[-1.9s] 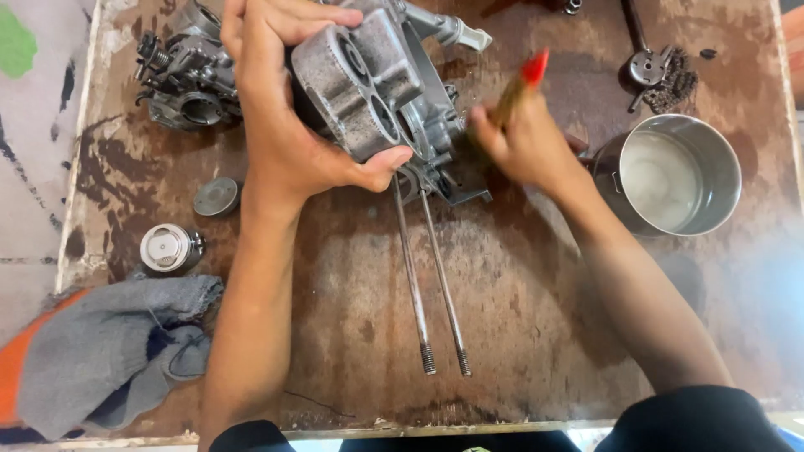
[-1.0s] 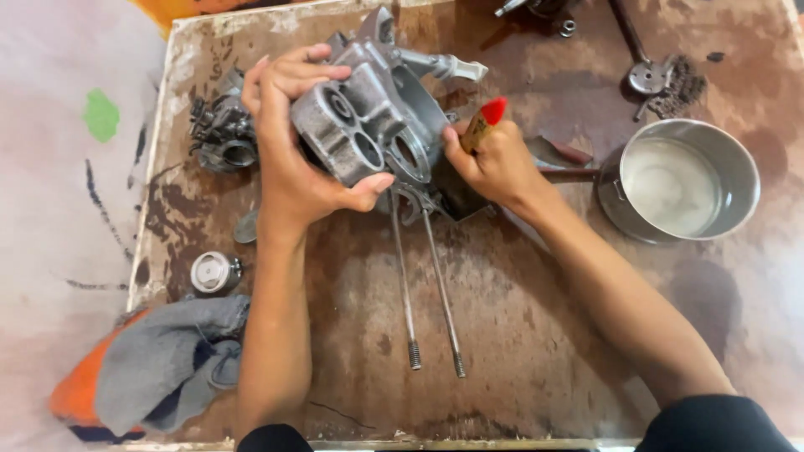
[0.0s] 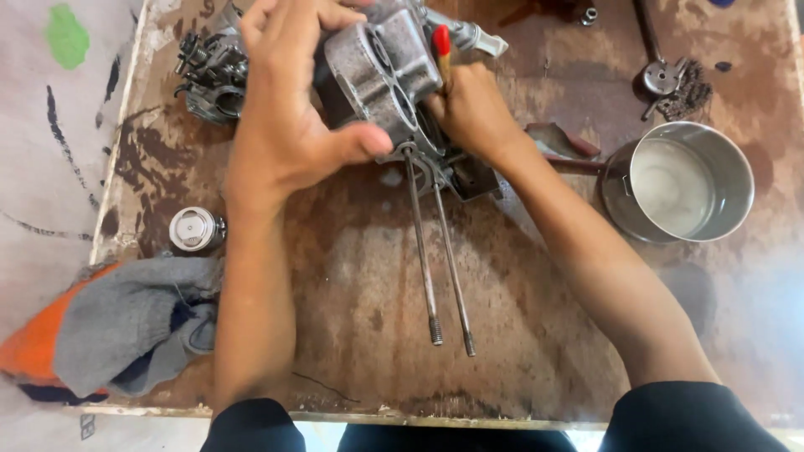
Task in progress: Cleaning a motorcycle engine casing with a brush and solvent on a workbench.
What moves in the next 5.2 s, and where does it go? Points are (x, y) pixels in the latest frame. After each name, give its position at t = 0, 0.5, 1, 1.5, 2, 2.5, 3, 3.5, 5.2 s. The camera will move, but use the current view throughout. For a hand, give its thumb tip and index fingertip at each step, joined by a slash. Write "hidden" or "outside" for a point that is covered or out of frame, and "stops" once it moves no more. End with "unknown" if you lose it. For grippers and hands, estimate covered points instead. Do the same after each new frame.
silver engine casing with two long studs: (404, 90) (417, 80) (422, 82) (374, 119) (366, 141) (369, 118) (406, 87) (405, 81) (411, 83)
paintbrush with red-tipped yellow handle: (445, 78) (501, 124) (492, 121) (486, 110) (455, 104) (451, 91) (494, 110) (472, 72) (516, 114)
left hand: (397, 160)/(346, 34) (404, 141)/(355, 43) (395, 130)/(336, 41) (367, 160)/(281, 53) (392, 204)/(282, 81) (431, 233)/(302, 98) (404, 143)/(348, 12) (401, 140)/(354, 21) (422, 103)/(365, 13)
right hand: (425, 90)/(436, 88) (478, 123)/(482, 138) (469, 120)/(488, 143) (463, 107)/(487, 135) (448, 114)/(464, 124) (444, 104)/(455, 112) (472, 106)/(495, 138) (450, 54)/(454, 66) (481, 126)/(487, 126)

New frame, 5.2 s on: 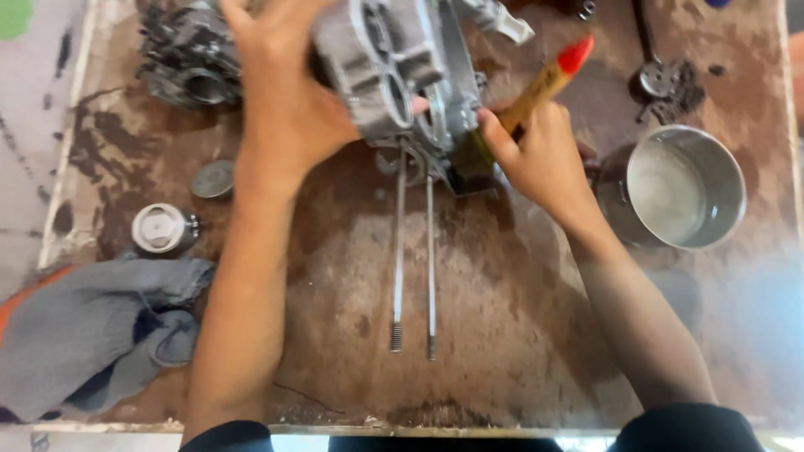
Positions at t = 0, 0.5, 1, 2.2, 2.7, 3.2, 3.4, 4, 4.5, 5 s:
silver engine casing with two long studs: (415, 75) (415, 78) (416, 69) (434, 65) (434, 69) (415, 76) (404, 77) (415, 70) (416, 75) (418, 69)
paintbrush with red-tipped yellow handle: (518, 113) (539, 129) (514, 128) (498, 79) (527, 108) (514, 70) (490, 83) (523, 54) (516, 75) (494, 89)
left hand: (425, 98)/outside (409, 86)/outside (429, 96)/outside (429, 96)/outside (404, 98)/outside (401, 113)/outside (403, 115)/(365, 0) (407, 117)/outside (411, 119)/(363, 3) (407, 118)/(356, 2)
right hand: (480, 124)/(485, 124) (498, 127)/(500, 118) (477, 134)/(479, 127) (477, 83)/(483, 85) (492, 120)/(496, 112) (473, 59)/(474, 47) (458, 74)/(456, 72) (476, 47)/(478, 37) (466, 79)/(464, 66) (442, 85)/(443, 74)

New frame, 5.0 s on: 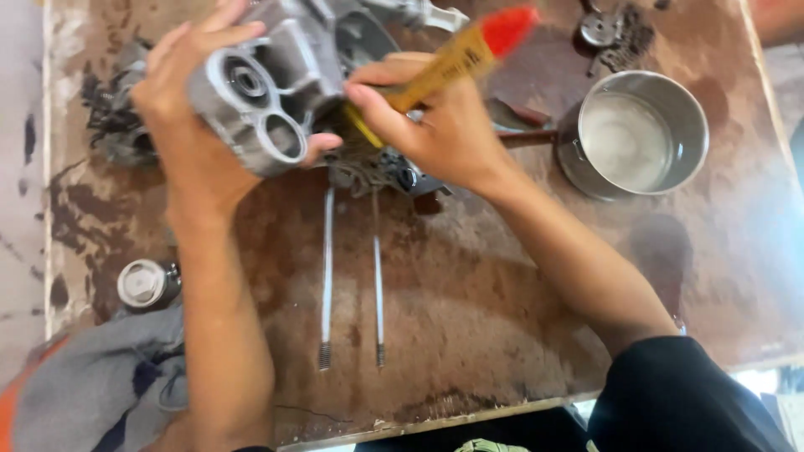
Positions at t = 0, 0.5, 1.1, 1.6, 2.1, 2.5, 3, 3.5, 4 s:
silver engine casing with two long studs: (329, 88) (328, 83) (322, 94) (317, 109) (312, 111) (314, 93) (325, 87) (331, 99) (330, 85)
paintbrush with red-tipped yellow handle: (415, 90) (462, 51) (434, 37) (439, 20) outside outside outside outside outside
left hand: (331, 137)/(250, 38) (340, 134)/(254, 22) (335, 146)/(250, 30) (331, 143)/(247, 34) (333, 138)/(239, 30) (340, 132)/(235, 28) (333, 130)/(241, 39) (333, 128)/(237, 41) (343, 131)/(253, 39)
right hand: (362, 97)/(362, 86) (376, 49)/(371, 41) (367, 48)/(363, 35) outside outside outside outside outside outside

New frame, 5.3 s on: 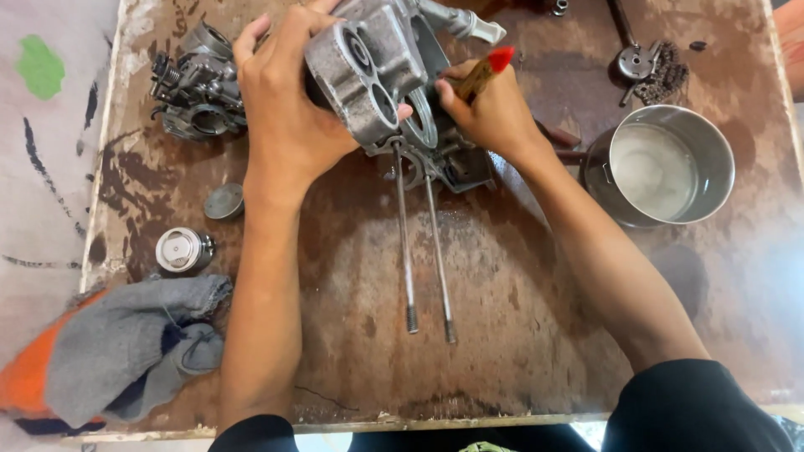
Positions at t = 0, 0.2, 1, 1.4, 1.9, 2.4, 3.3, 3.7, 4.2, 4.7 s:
silver engine casing with two long studs: (400, 85) (393, 81) (392, 89) (387, 91) (394, 88) (399, 81) (388, 85) (383, 85) stops
paintbrush with red-tipped yellow handle: (467, 85) (483, 117) (501, 101) (515, 69) (520, 123) (497, 146) (473, 100) (470, 71) (469, 93) (459, 96)
left hand: (402, 112)/(333, 40) (400, 109)/(330, 38) (400, 123)/(331, 42) (394, 129)/(321, 29) (394, 132)/(326, 46) (375, 131)/(323, 56) (390, 132)/(321, 44) (389, 127)/(320, 19) (388, 129)/(321, 7) (383, 124)/(321, 5)
right hand: (443, 84)/(449, 71) (451, 123)/(451, 111) (469, 119)/(477, 112) (472, 81)/(476, 78) (479, 120)/(484, 113) (470, 152)/(475, 142) (439, 115)/(438, 103) (438, 58)/(444, 48) (434, 105)/(437, 95) (434, 91)/(438, 81)

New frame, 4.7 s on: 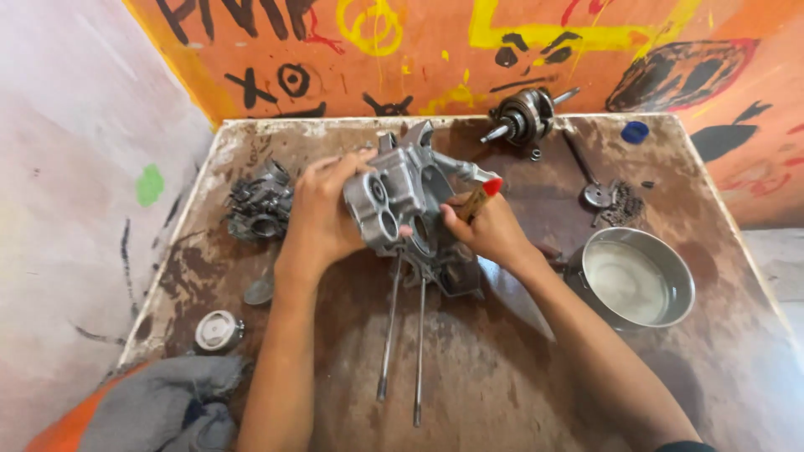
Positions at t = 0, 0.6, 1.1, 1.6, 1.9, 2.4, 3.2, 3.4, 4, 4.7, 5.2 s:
silver engine casing with two long studs: (412, 205) (399, 185) (381, 188) (395, 199) (400, 206) (399, 204) (398, 204) (402, 205) (394, 201) (399, 206) (400, 211)
paintbrush with red-tipped yellow handle: (466, 210) (463, 182) (459, 207) (448, 214) (476, 202) (483, 195) (470, 219) (473, 251) (477, 244) (485, 259) (487, 294)
left hand: (410, 228)/(374, 150) (398, 191)/(354, 135) (353, 194)/(330, 138) (374, 219)/(357, 146) (389, 224)/(362, 165) (380, 230)/(360, 169) (379, 231)/(363, 169) (373, 228)/(362, 167) (377, 228)/(362, 165) stops
right hand: (447, 205)/(450, 198) (440, 183)/(444, 179) (437, 197)/(441, 186) (435, 210)/(440, 203) (450, 199)/(453, 191) (455, 190)/(456, 184) (449, 216)/(454, 210) (443, 263)/(448, 245) (451, 249)/(457, 253) (449, 258)/(452, 253) (437, 295)/(432, 272)

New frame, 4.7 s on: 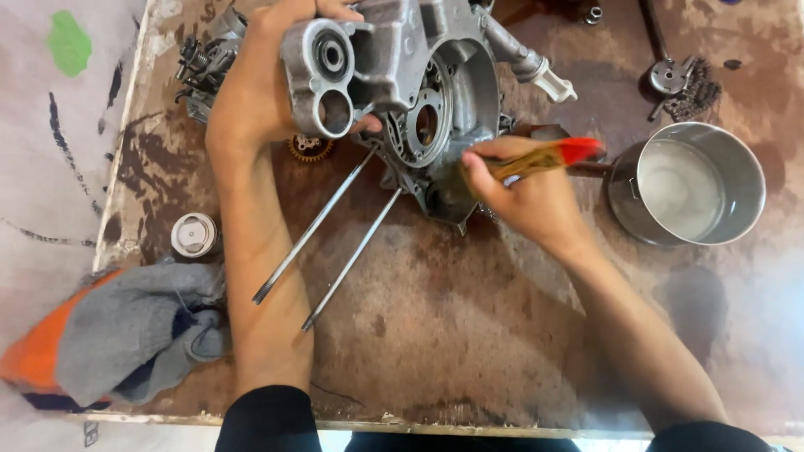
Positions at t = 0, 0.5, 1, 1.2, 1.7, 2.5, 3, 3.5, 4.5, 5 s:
paintbrush with red-tipped yellow handle: (509, 167) (510, 212) (495, 199) (493, 177) (513, 117) (480, 114) (474, 119) (481, 119) (487, 98) (534, 168)
left hand: (374, 131)/(354, 33) (377, 132)/(355, 33) (381, 133)/(351, 37) (374, 133)/(346, 38) (372, 139)/(344, 41) (378, 141)/(348, 43) (376, 145)/(350, 42) (376, 150)/(346, 41) (374, 148)/(346, 49) (366, 142)/(338, 50)
right hand: (464, 165)/(468, 159) (447, 210)/(443, 183) (441, 194)/(441, 167) (454, 180)/(447, 164) (452, 126)/(455, 113) (432, 102)/(438, 80) (423, 113)/(430, 94) (430, 90)/(438, 78) (437, 91)/(448, 70) (496, 156)/(504, 140)

